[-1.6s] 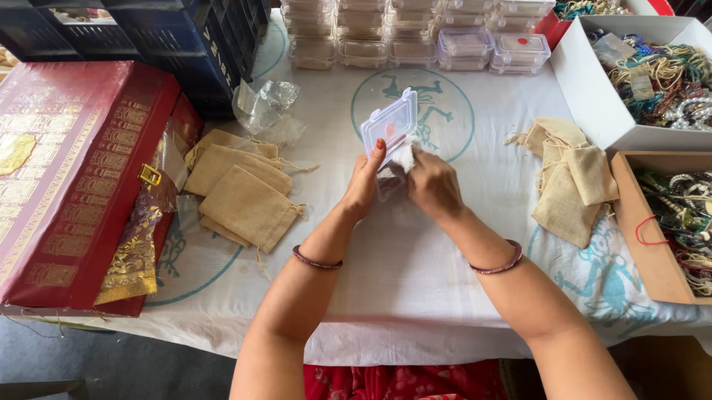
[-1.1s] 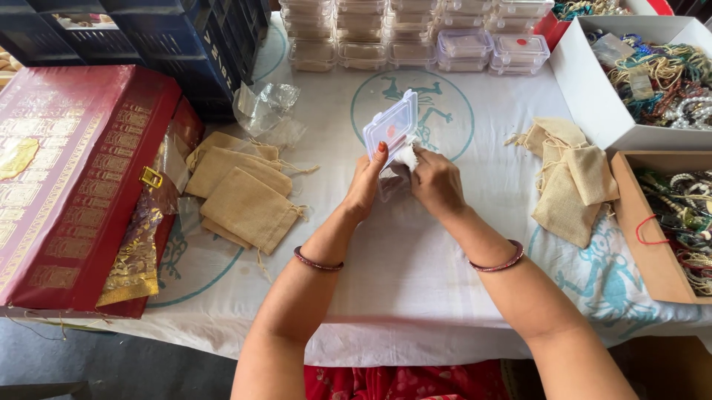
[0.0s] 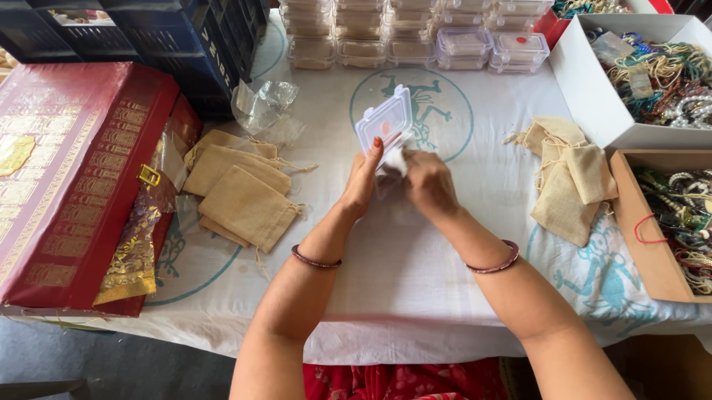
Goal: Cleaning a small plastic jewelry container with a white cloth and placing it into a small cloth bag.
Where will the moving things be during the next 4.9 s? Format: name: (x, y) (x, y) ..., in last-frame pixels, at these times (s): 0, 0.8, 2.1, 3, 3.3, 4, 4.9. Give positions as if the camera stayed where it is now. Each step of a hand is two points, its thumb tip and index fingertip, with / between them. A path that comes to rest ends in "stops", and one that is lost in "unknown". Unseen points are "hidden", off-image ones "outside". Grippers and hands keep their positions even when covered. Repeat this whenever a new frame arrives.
white cleaning cloth: (395, 159) (392, 180) (398, 157) (405, 159) (402, 167) (391, 177) (405, 156)
left hand: (376, 138)/(395, 137) (380, 141)/(401, 141) (378, 137)/(397, 137) (387, 146)/(403, 149) (390, 152)/(401, 141) (371, 138)/(392, 132) (390, 147)/(403, 145)
right hand: (410, 164)/(402, 152) (396, 189)/(386, 186) (405, 162)/(405, 155) (399, 170)/(405, 160) (392, 179)/(395, 165) (388, 186)/(386, 165) (411, 161)/(413, 147)

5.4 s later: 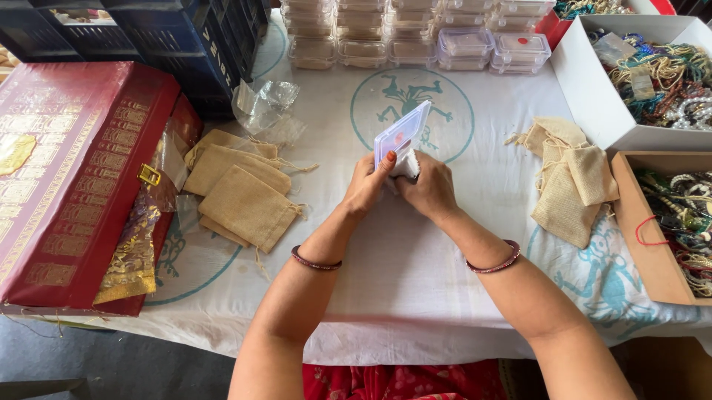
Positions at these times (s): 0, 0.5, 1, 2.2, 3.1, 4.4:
clear plastic container with red sticker: (400, 144) (385, 141) (398, 141) (382, 139) (418, 163) (421, 162)
white cleaning cloth: (406, 164) (396, 160) (416, 149) (391, 167) hidden hidden
left hand: (392, 154)/(403, 155) (370, 140)/(391, 131) (396, 153)/(406, 139) (364, 139)/(380, 127) (420, 182)/(417, 145) (423, 185)/(419, 145)
right hand: (400, 174)/(402, 165) (404, 169)/(401, 151) (410, 157)/(412, 152) (392, 173)/(391, 173) (404, 177)/(411, 175) (405, 170)/(411, 165)

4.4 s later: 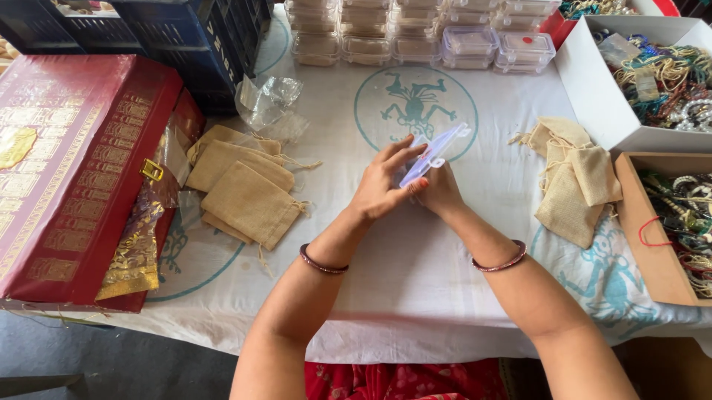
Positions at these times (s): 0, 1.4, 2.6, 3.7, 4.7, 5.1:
clear plastic container with red sticker: (425, 162) (381, 134) (378, 133) (387, 138) (338, 121) (330, 124)
white cleaning cloth: hidden (390, 160) (432, 132) (432, 132) (448, 120) (522, 122)
small beige drawstring pouch: (565, 136) (565, 136) (565, 136) (474, 138) (451, 152) (417, 152)
left hand: (427, 186)/(423, 145) (361, 133)/(395, 131) (381, 153)/(384, 133) (393, 148)/(383, 129) (351, 149)/(354, 149) (425, 184)/(398, 124)
right hand: (408, 170)/(414, 165) (398, 172)/(399, 166) (483, 117)/(502, 111) (505, 131)/(496, 115) (474, 131)/(457, 128) (446, 137)/(446, 140)

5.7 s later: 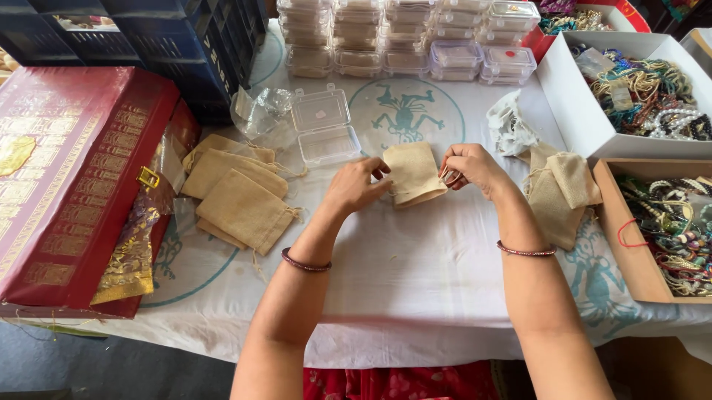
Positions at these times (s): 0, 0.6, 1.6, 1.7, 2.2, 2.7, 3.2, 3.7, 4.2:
clear plastic container with red sticker: (325, 129) (325, 129) (325, 129) (325, 129) (325, 129) (325, 129) (325, 129) (326, 121) (406, 146)
small beige drawstring pouch: (414, 173) (416, 173) (413, 167) (413, 166) (414, 186) (416, 187) (406, 179) (420, 158) (412, 142)
left hand: (387, 183)/(384, 172) (403, 173)/(407, 168) (396, 179)/(393, 177) (403, 180)/(398, 174) (403, 181)/(407, 165) (406, 180)/(413, 161) (405, 168)/(397, 163) (340, 140)/(321, 132) (391, 188)/(384, 165)
right hand: (447, 164)/(441, 168) (426, 175)/(426, 172) (406, 199)/(409, 184) (411, 192)/(408, 180) (419, 181)/(410, 170) (422, 179)/(418, 170) (413, 177)/(414, 171) (426, 153)/(432, 152) (429, 146)/(436, 136)

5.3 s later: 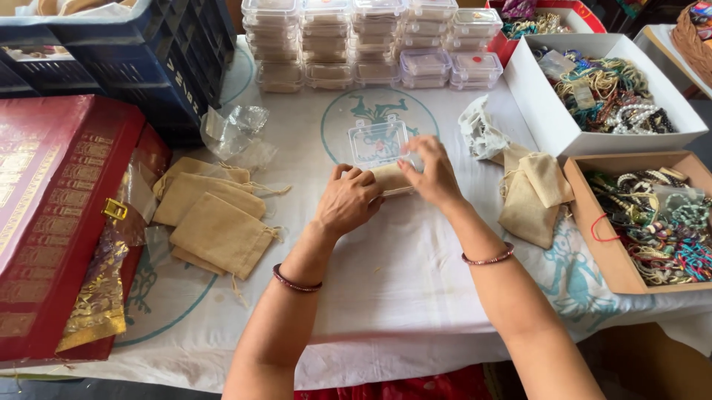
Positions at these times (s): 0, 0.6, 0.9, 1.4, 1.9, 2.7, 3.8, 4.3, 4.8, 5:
clear plastic container with red sticker: (382, 162) (388, 180) (386, 174) (391, 170) (379, 156) (354, 58) (375, 43) stops
lavender-tinted clear plastic container: hidden hidden hidden hidden hidden hidden hidden hidden (568, 259) (583, 202)
left hand: (380, 199)/(378, 193) (383, 205)/(380, 169) (376, 189)/(373, 167) (383, 177)/(375, 156) (379, 180)/(373, 139) (365, 171)/(353, 148) (175, 160)/(165, 161) (197, 159)/(184, 158) (248, 162)/(239, 158) (315, 157)/(305, 141)
right hand: (395, 169)/(400, 154) (410, 165)/(408, 170) (394, 196)/(391, 170) (406, 182)/(405, 160) (398, 163)/(389, 145) (365, 77)/(355, 63) (490, 206)/(491, 192) (480, 253)/(478, 248) (599, 256)/(596, 249) (603, 188)/(601, 179)

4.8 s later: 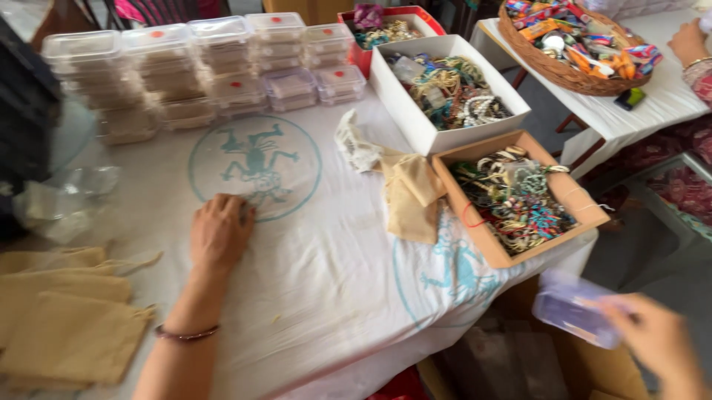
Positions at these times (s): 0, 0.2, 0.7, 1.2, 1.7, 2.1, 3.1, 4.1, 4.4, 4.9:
white cleaning cloth: (356, 143) (356, 143) (356, 143) (461, 159) (437, 169) (402, 190) (395, 196) (404, 203) (391, 190) (385, 190)
lavender-tinted clear plastic container: (577, 310) (597, 262) (365, 192) (403, 200) (392, 204) (383, 206) (395, 203) (391, 208) stops
left hand: (253, 210)/(243, 205) (322, 206)/(312, 189) (352, 191)/(352, 182) (399, 229)/(377, 181) (363, 199)/(381, 189) (390, 232)/(375, 176) (383, 232)/(369, 172) stops
right hand: (609, 308)/(605, 300) (617, 249)/(614, 239) (438, 140)/(449, 119) (459, 184)/(449, 171) (445, 184)/(439, 173) (392, 211)/(402, 199) (375, 232)/(382, 214) (408, 195)/(422, 213) (385, 222)/(385, 208) (384, 232)/(384, 202)

